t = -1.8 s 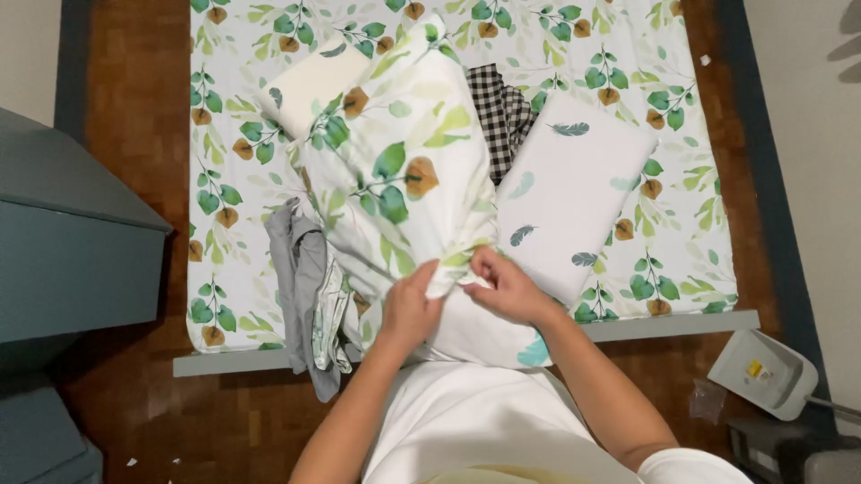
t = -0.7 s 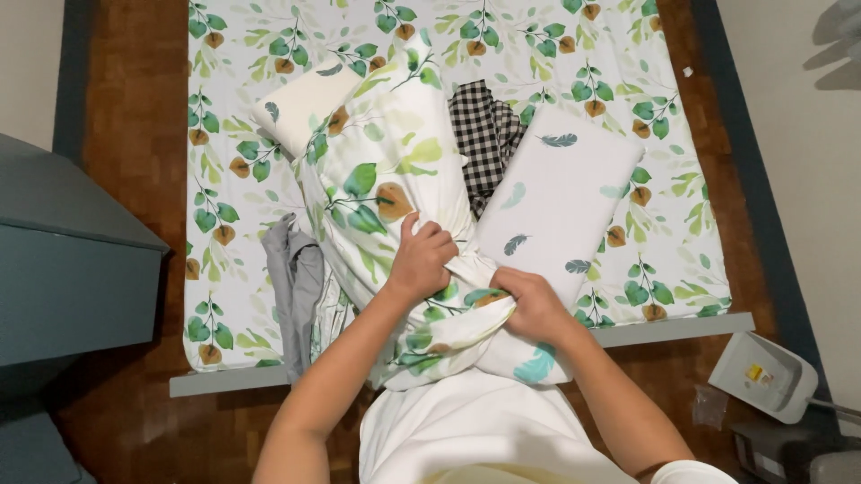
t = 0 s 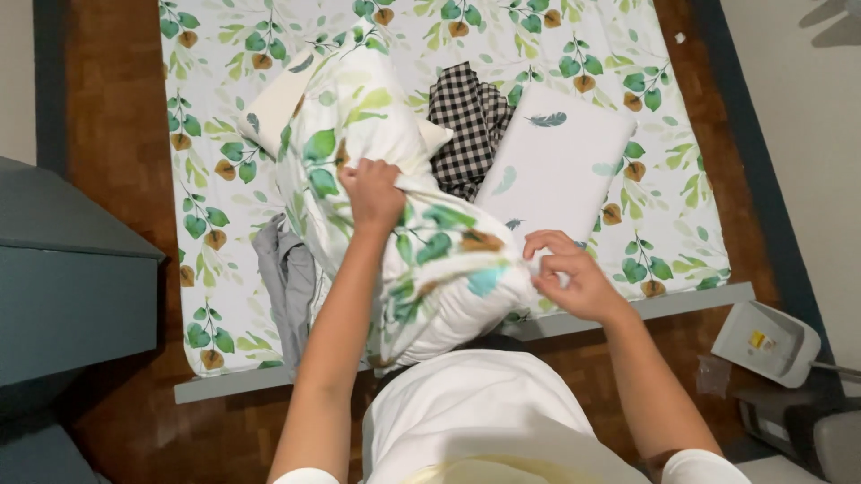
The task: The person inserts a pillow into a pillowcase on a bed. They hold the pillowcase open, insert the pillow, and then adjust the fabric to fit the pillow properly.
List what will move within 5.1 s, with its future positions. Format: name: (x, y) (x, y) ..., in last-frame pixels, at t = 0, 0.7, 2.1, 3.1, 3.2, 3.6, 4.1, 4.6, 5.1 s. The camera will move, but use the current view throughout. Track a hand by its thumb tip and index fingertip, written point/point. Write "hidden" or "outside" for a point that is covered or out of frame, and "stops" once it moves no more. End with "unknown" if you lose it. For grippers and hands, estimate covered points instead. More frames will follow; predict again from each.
pillow in leaf-print pillowcase: (383, 208) (383, 202) (414, 194) (405, 193) (404, 192) (406, 191) (418, 201) (409, 181) (409, 172)
left hand: (395, 183)/(397, 181) (399, 187)/(407, 172) (434, 282)/(436, 276) (459, 282)/(453, 265) (461, 279)/(457, 265) (435, 300)/(424, 287) (417, 315)/(416, 303) (416, 263)/(396, 227) (464, 305)/(464, 282)
right hand: (530, 279)/(556, 290) (484, 270)/(487, 207) (535, 213)/(560, 184) (489, 283)/(478, 248) (486, 242)/(486, 233) (499, 232)/(491, 217) (466, 347)/(427, 295) (452, 297)/(460, 256) (459, 217)/(465, 224)

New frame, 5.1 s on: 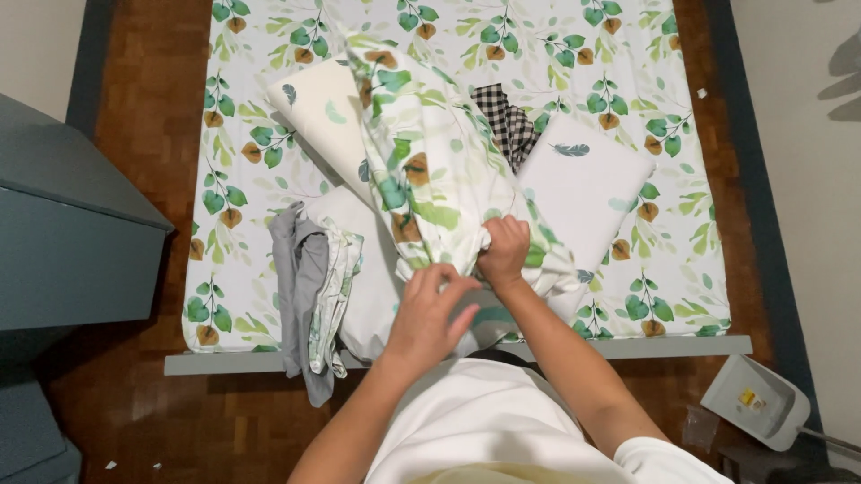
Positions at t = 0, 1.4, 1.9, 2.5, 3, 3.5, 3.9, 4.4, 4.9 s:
pillow in leaf-print pillowcase: (437, 175) (421, 160) (423, 161) (423, 159) (421, 161) (436, 165) (442, 169) (438, 171) (434, 172)
left hand: (476, 309)/(479, 287) (410, 225)/(383, 194) (417, 212)/(393, 188) (469, 302)/(486, 274) (390, 221)/(394, 188) (416, 196)/(414, 183) (408, 188)/(406, 176) (401, 190)/(399, 177) (389, 188)/(386, 176)
right hand: (477, 227)/(482, 234) (465, 196)/(468, 195) (459, 262)/(458, 201) (454, 162)/(447, 154) (459, 219)/(454, 191) (546, 213)/(549, 212) (604, 235)/(580, 221) (540, 239)/(542, 238) (528, 257)/(538, 258)

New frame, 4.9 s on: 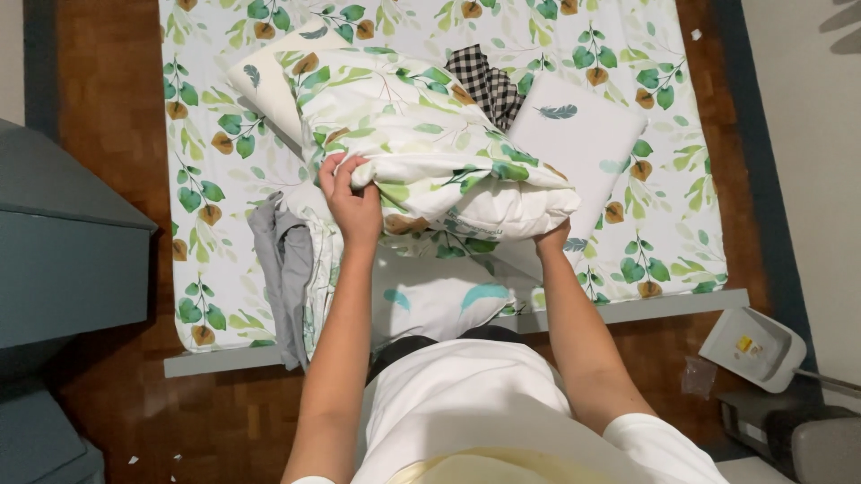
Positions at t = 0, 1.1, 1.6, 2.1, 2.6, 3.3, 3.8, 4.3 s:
pillow in leaf-print pillowcase: (420, 148) (425, 170) (415, 180) (416, 162) (498, 141) (559, 164) (557, 156) (560, 180)
left hand: (371, 173)/(365, 161) (449, 311)/(459, 312) (415, 252)/(360, 228) (428, 240)/(385, 213) (496, 176)/(491, 133) (459, 209)/(468, 195) (445, 226)/(460, 210) (491, 288)/(508, 278)
right hand: (526, 226)/(536, 225) (571, 259)/(573, 253) (491, 240)/(520, 231) (437, 299)/(454, 242) (553, 180)/(585, 170) (645, 214)/(666, 225) (600, 223)/(601, 206) (626, 300)/(620, 281)

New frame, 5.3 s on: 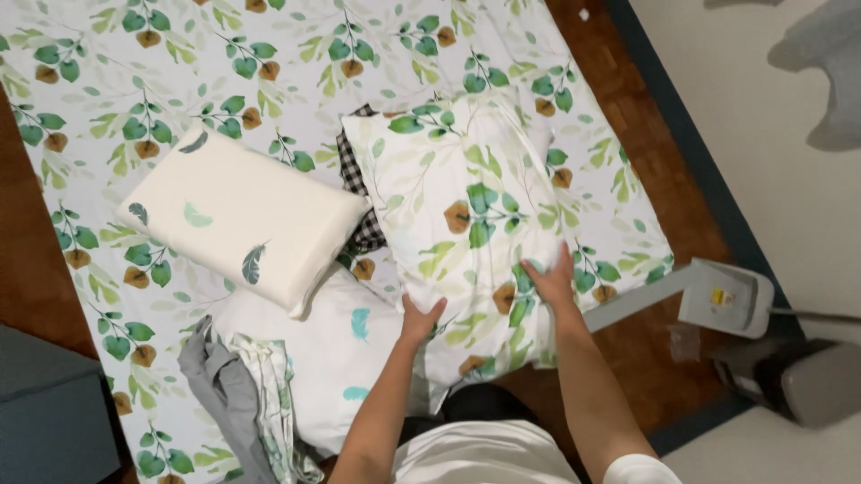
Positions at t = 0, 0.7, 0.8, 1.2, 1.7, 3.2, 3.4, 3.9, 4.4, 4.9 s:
pillow in leaf-print pillowcase: (471, 229) (456, 234) (434, 199) outside (310, 74) stops
empty leaf-print pillowcase: (272, 397) (272, 397) (272, 397) (272, 397) (272, 397) (242, 362) (237, 337) (219, 382) (225, 395) (241, 386)
left hand: (448, 295)/(408, 290) (387, 298)/(377, 286) (355, 284)/(345, 278) (251, 133)/(144, 77) (315, 310)/(282, 294) (238, 385)/(249, 385) (191, 376)/(192, 372) (109, 425)/(112, 419) (51, 478)/(58, 466) (319, 365)/(310, 352)
right hand: (522, 259)/(561, 241) (541, 263)/(547, 252) (529, 235)/(547, 203) (299, 143)/(318, 27) (374, 262)/(365, 214) (293, 379)/(288, 359) (265, 395)/(261, 368) (309, 317)/(295, 314) (351, 294)/(343, 291) (309, 359)/(309, 355)

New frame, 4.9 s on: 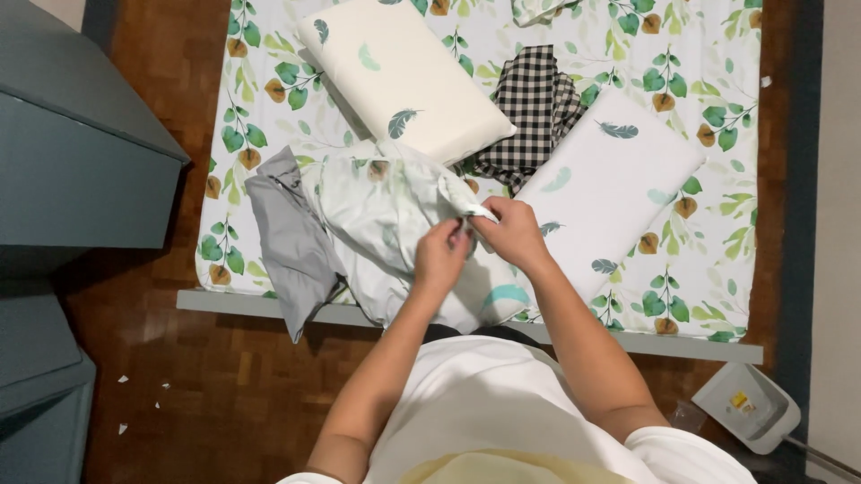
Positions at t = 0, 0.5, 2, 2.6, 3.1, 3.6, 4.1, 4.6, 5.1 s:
empty leaf-print pillowcase: (397, 215) (402, 230) (438, 220) (520, 245) (462, 254) (462, 251) (461, 247) (456, 232) (457, 241)
left hand: (467, 236)/(463, 222) (409, 203)/(420, 207) (478, 260)/(476, 254) (452, 251)/(450, 251) (446, 219)/(445, 250) (466, 237)/(461, 226) (451, 229)/(459, 222) (325, 207)/(328, 197) (431, 236)/(407, 190)
right hand: (478, 222)/(477, 220) (463, 230)/(462, 228) (476, 276)/(471, 241) (588, 195)/(585, 181) (473, 262)/(469, 231) (480, 222)/(467, 218) (463, 237)/(467, 215) (561, 209)/(568, 205) (499, 241)/(497, 222)

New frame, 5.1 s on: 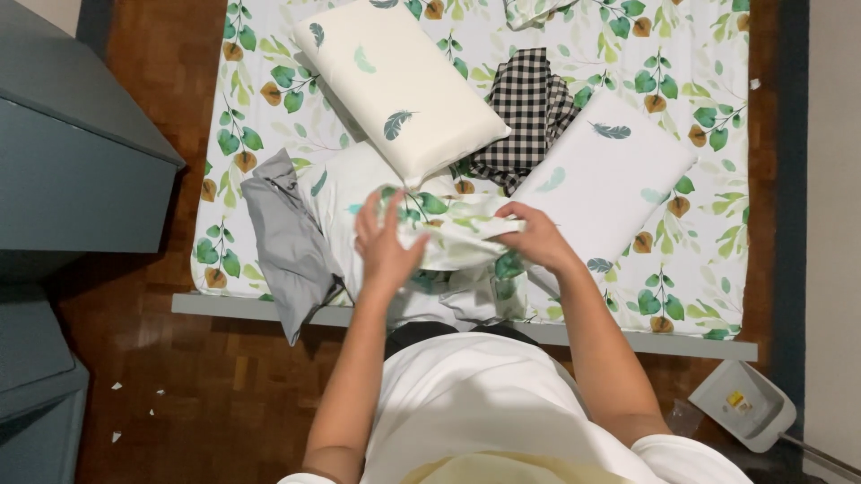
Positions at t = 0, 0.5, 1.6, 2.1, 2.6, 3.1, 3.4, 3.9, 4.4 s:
empty leaf-print pillowcase: (455, 239) (460, 242) (477, 246) (427, 220) (453, 228) (453, 239) (440, 233) (421, 233) (492, 228)
left hand: (429, 235)/(404, 189) (456, 226)/(458, 226) (461, 230)/(466, 224) (273, 208)/(274, 200) (430, 259)/(404, 205) (422, 235)/(431, 237) (427, 231)/(437, 236) (296, 218)/(297, 219) (464, 264)/(447, 198)
right hand: (496, 240)/(494, 221) (483, 238)/(485, 220) (483, 233)/(488, 191) (577, 195)/(580, 189) (505, 231)/(504, 227) (471, 260)/(483, 191) (434, 268)/(450, 220) (518, 206)/(516, 191) (465, 230)/(471, 208)

